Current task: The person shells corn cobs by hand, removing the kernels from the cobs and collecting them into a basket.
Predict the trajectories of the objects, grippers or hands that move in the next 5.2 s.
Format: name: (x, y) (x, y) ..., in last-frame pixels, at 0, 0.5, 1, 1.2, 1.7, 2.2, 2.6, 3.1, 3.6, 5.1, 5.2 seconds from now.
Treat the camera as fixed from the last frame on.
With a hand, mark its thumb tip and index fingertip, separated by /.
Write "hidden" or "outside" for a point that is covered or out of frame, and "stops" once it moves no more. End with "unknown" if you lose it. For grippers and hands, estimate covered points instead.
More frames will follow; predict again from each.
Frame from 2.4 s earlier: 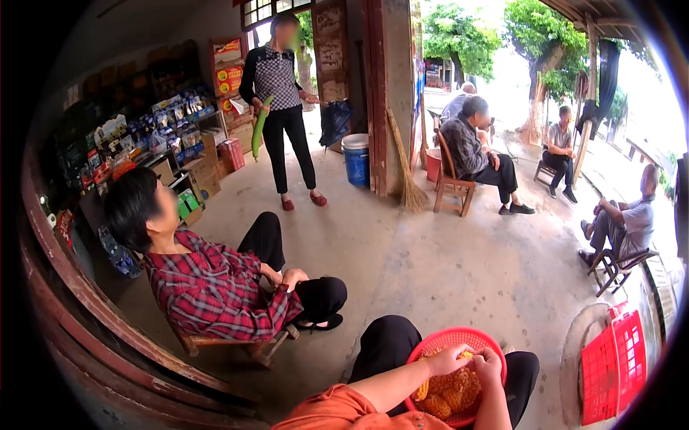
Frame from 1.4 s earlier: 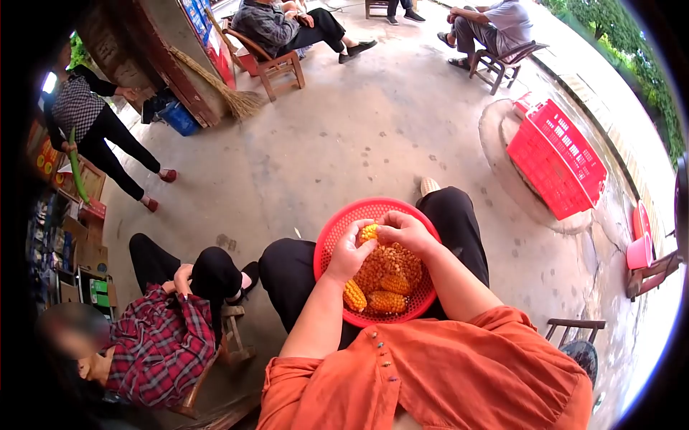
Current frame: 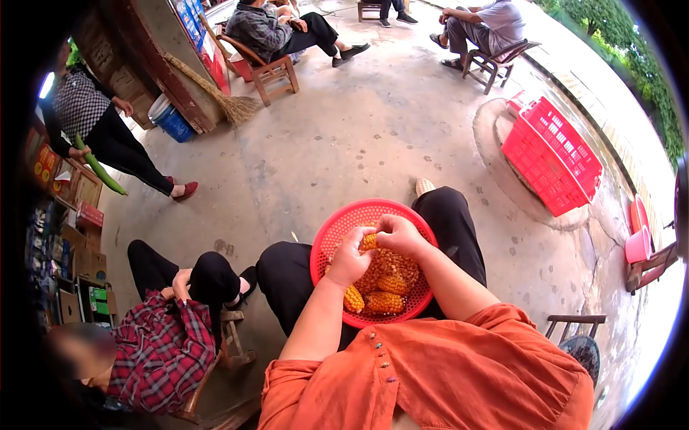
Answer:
partly shelled yellow corn cob: (369, 241) (366, 239) (363, 237) (362, 236) (342, 237) (343, 233) (348, 232) (342, 230) (353, 229) stops
left hand: (373, 249)/(374, 230) (369, 248)/(369, 229) (365, 246)/(364, 227) (367, 243)/(365, 227) (337, 226)/(343, 223) (344, 232)/(346, 223) (344, 235)/(345, 223) (343, 235)/(341, 220) (354, 238)/(351, 220) stops
right hand: (379, 238)/(378, 232) (378, 240)/(372, 230) (372, 240)/(371, 231) (378, 241)/(377, 230) (594, 295)/(594, 291) (541, 250)/(542, 245) (588, 138)/(573, 110) (362, 222)/(360, 219) (363, 228)/(361, 224) stops

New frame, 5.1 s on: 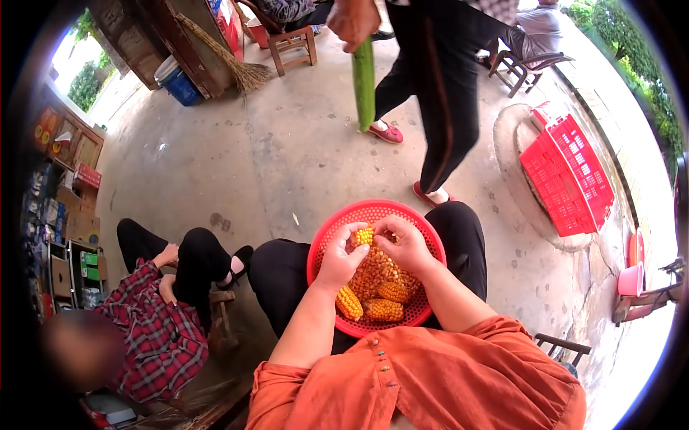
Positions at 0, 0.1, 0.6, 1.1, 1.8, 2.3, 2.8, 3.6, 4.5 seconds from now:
partly shelled yellow corn cob: (365, 236) (366, 236) (368, 236) (363, 234) (363, 235) (363, 234) (367, 239) (368, 242) (413, 231)
left hand: (368, 247)/(366, 226) (368, 247)/(367, 226) (373, 245)/(370, 225) (367, 240)/(365, 225) (368, 241)/(367, 226) (370, 242)/(365, 226) (374, 249)/(372, 229) (374, 251)/(375, 232) (415, 239)/(418, 224)
right hand: (378, 239)/(379, 233) (381, 235)/(382, 232) (378, 237)/(377, 231) (378, 234)/(375, 229) (376, 239)/(374, 231) (379, 240)/(377, 228) (380, 241)/(377, 234) (381, 242)/(379, 235) (420, 233)/(424, 232)

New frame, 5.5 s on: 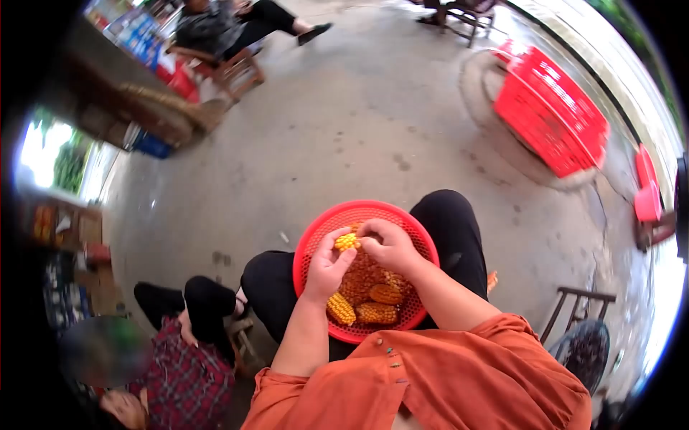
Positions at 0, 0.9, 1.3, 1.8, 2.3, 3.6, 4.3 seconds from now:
partly shelled yellow corn cob: (348, 242) (321, 239) (326, 244) (334, 243) (344, 240) (335, 240) (337, 243)
left hand: (353, 250)/(349, 229) (320, 249)/(312, 231) (316, 244)/(322, 229) (323, 242)/(330, 232) (330, 237)/(336, 235) (325, 235)/(332, 236) (325, 236)/(331, 238)
right hand: (363, 241)/(361, 236) (336, 247)/(336, 244) (336, 250)/(326, 227) (336, 256)/(329, 230) (344, 256)/(332, 236) (338, 250)/(325, 228) (339, 258)/(325, 235)

